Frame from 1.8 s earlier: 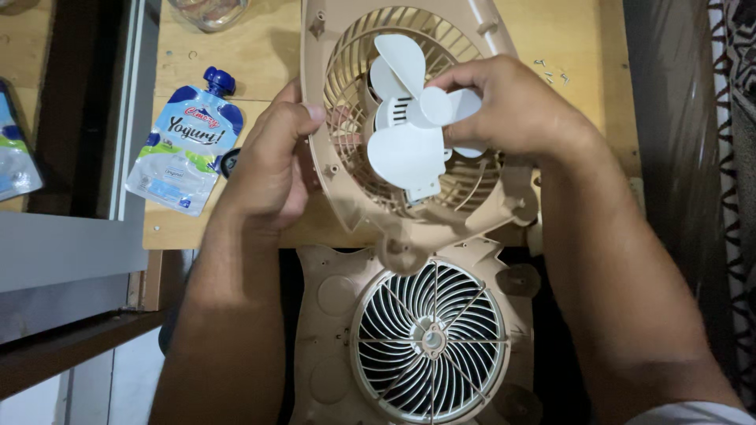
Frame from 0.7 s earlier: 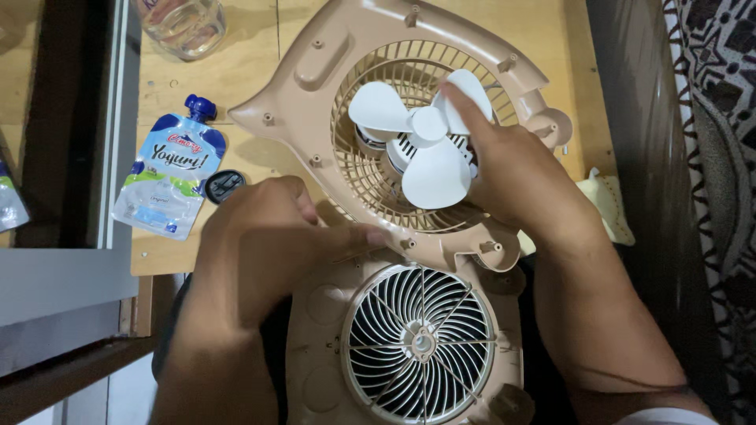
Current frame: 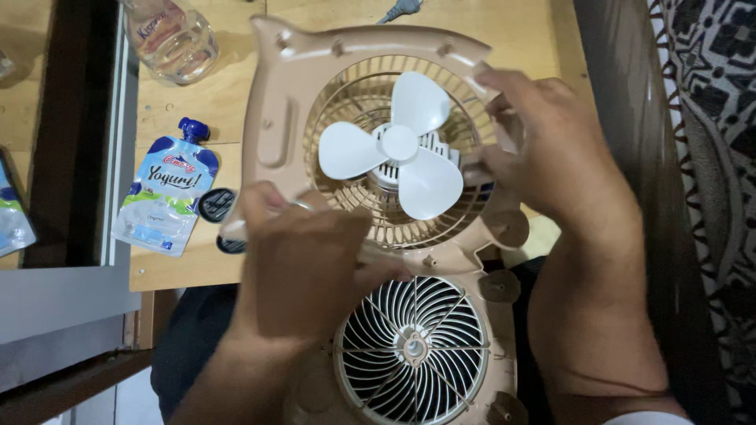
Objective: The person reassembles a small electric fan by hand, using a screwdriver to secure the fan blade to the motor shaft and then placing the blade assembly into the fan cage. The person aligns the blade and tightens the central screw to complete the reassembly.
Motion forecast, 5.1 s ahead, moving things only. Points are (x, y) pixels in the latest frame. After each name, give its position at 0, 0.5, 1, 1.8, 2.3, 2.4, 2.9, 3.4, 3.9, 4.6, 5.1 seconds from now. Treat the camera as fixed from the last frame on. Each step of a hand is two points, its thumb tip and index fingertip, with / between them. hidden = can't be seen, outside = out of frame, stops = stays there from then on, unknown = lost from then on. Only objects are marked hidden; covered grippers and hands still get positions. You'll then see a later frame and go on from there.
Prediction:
left hand: (405, 272)/(362, 247) (346, 178)/(395, 77) (335, 169)/(429, 95) (324, 184)/(427, 100) (339, 186)/(427, 83) (340, 185)/(424, 85) (387, 193)/(413, 102) (401, 191)/(421, 91) (401, 190)/(421, 86) (388, 195)/(430, 101) (394, 193)/(432, 95)
right hand: (476, 160)/(480, 86) (451, 198)/(421, 127) (450, 189)/(444, 130) (451, 171)/(436, 134) (456, 149)/(432, 130) (455, 149)/(433, 135) (452, 165)/(439, 126) (450, 171)/(438, 134) (440, 167)/(440, 127) (446, 184)/(447, 86) (446, 177)/(436, 74)

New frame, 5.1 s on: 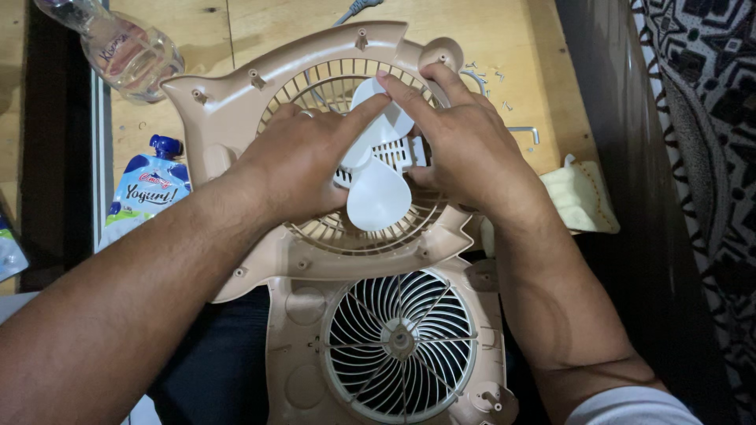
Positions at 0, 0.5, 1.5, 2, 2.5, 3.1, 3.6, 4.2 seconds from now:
left hand: (360, 196)/(383, 97) (367, 203)/(384, 96) (341, 193)/(389, 101) (295, 166)/(352, 80) (309, 191)/(359, 102) (359, 194)/(367, 107) (361, 197)/(372, 117) (367, 199)/(368, 114)
right hand: (411, 175)/(379, 76) (415, 171)/(384, 75) (409, 185)/(379, 85) (417, 158)/(384, 87) (423, 140)/(383, 86) (410, 168)/(386, 112) (392, 188)/(391, 132) (393, 180)/(390, 143)

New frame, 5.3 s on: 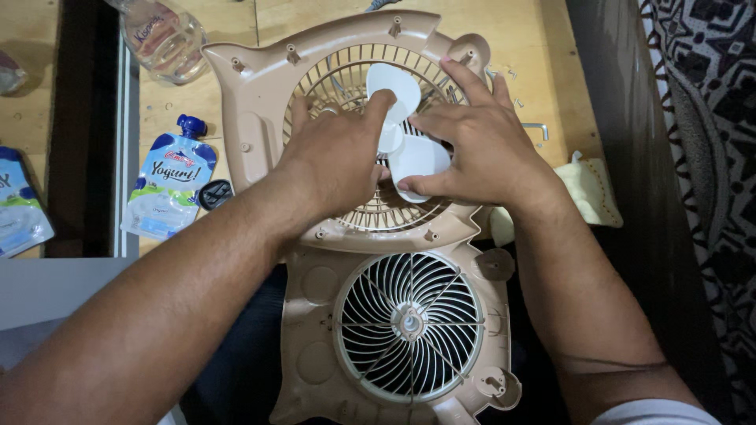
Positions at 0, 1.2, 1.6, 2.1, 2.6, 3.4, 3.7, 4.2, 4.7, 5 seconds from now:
left hand: (380, 178)/(383, 98) (377, 180)/(390, 111) (371, 179)/(379, 107) (409, 185)/(374, 110) (362, 163)/(370, 113) (306, 152)/(314, 154) (314, 139)/(318, 136) (310, 150)/(312, 140) (319, 159)/(321, 139) (311, 143)/(312, 143)
right hand: (414, 190)/(415, 124) (406, 173)/(413, 118) (404, 166)/(419, 107) (408, 154)/(422, 102) (411, 186)/(408, 172) (409, 190)/(403, 171) (407, 190)/(402, 169) (408, 184)/(403, 168) (411, 183)/(410, 169) (408, 164)/(409, 94)

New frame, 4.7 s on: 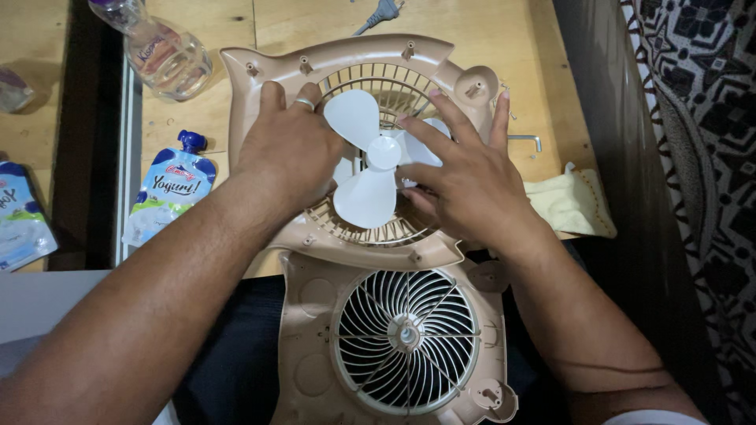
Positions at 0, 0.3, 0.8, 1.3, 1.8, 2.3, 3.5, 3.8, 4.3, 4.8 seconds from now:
beige rear fan housing with cage: (369, 151) (362, 142) (362, 139) (364, 141) (364, 142) (373, 132) (378, 131) (382, 132) (372, 137) (373, 140)
white fan blade and motor assembly: (383, 152) (380, 144) (375, 138) (380, 140) (384, 145) (391, 138) (387, 136) (381, 144) (371, 136) (373, 141)
left hand: (318, 175)/(320, 155) (310, 159)/(311, 159) (312, 168)/(314, 169) (303, 147)/(312, 143) (432, 240)/(400, 188) (404, 222)/(388, 189) (357, 191)/(367, 170) (415, 195)/(366, 184) (400, 188)/(356, 174) (393, 183)/(338, 136)
right hand: (407, 198)/(406, 184) (404, 179)/(405, 113) (396, 173)/(391, 124) (399, 176)/(394, 128) (391, 175)/(401, 134) (405, 169)/(418, 141) (445, 150)/(461, 59) (448, 183)/(480, 122) (433, 189)/(456, 197) (426, 203)/(446, 179)

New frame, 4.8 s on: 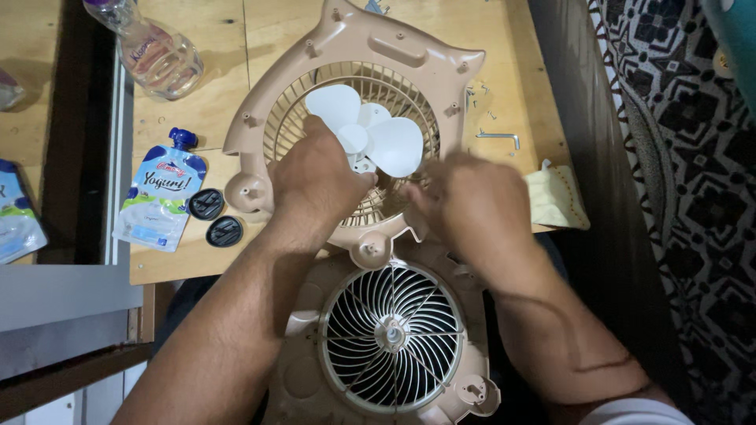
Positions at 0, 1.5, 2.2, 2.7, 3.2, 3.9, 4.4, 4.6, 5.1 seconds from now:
beige rear fan housing with cage: (352, 138) (362, 137) (366, 137) (371, 139) (370, 138) (370, 138) (373, 139) (375, 140) (378, 146)
white fan blade and motor assembly: (352, 139) (368, 147) (372, 149) (376, 149) (374, 148) (375, 148) (377, 150) (377, 148) (377, 160)
left hand: (371, 180)/(318, 134) (371, 180)/(327, 120) (383, 191)/(334, 119) (380, 191)/(334, 118) (380, 186)/(335, 117) (371, 188)/(345, 116) (387, 190)/(358, 120) (399, 205)/(360, 125) (325, 190)/(333, 187)
right hand: (401, 199)/(421, 176) (476, 161)/(482, 165) (396, 173)/(398, 162) (392, 185)/(384, 181) (386, 182)/(389, 175) (388, 187)/(390, 183) (392, 178)/(389, 141) (391, 172)/(381, 135) (390, 180)/(380, 149)

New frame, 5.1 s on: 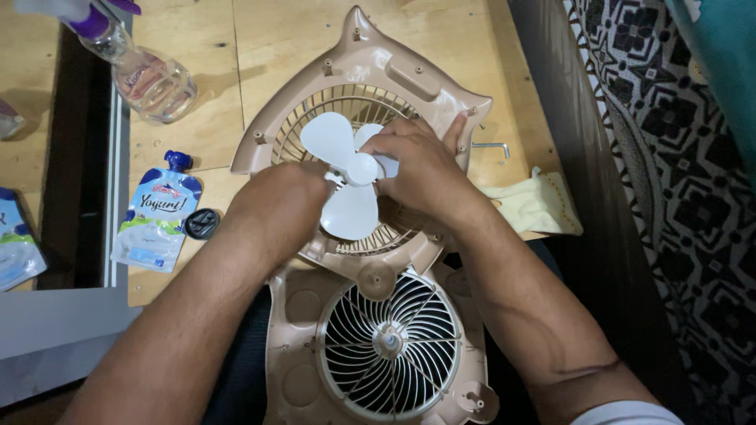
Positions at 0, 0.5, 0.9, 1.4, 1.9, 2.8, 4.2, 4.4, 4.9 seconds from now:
beige rear fan housing with cage: (360, 157) (354, 151) (357, 149) (337, 142) (321, 144) (317, 148) (323, 147) (330, 143) (331, 144)
white fan blade and motor assembly: (360, 170) (355, 160) (360, 161) (345, 150) (331, 157) (330, 158) (338, 157) stops
blue-handled screwdriver: (441, 199) (441, 199) (441, 199) (441, 199) (441, 199) (441, 199) (441, 199) (441, 199) (471, 145)
left hand: (310, 202)/(318, 198) (334, 216)/(328, 214) (391, 220)/(369, 213) (356, 216)/(360, 213) (318, 220)/(319, 207) (347, 221)/(342, 180) (369, 230)/(360, 190) (371, 221)/(359, 198) (362, 211)/(363, 192)
right hand: (374, 189)/(363, 160) (365, 178)/(352, 152) (377, 170)/(384, 111) (363, 165)/(336, 82) (357, 161)/(312, 98) (362, 175)/(333, 98) (379, 183)/(366, 132) (448, 135)/(459, 99) (468, 164)/(488, 162)

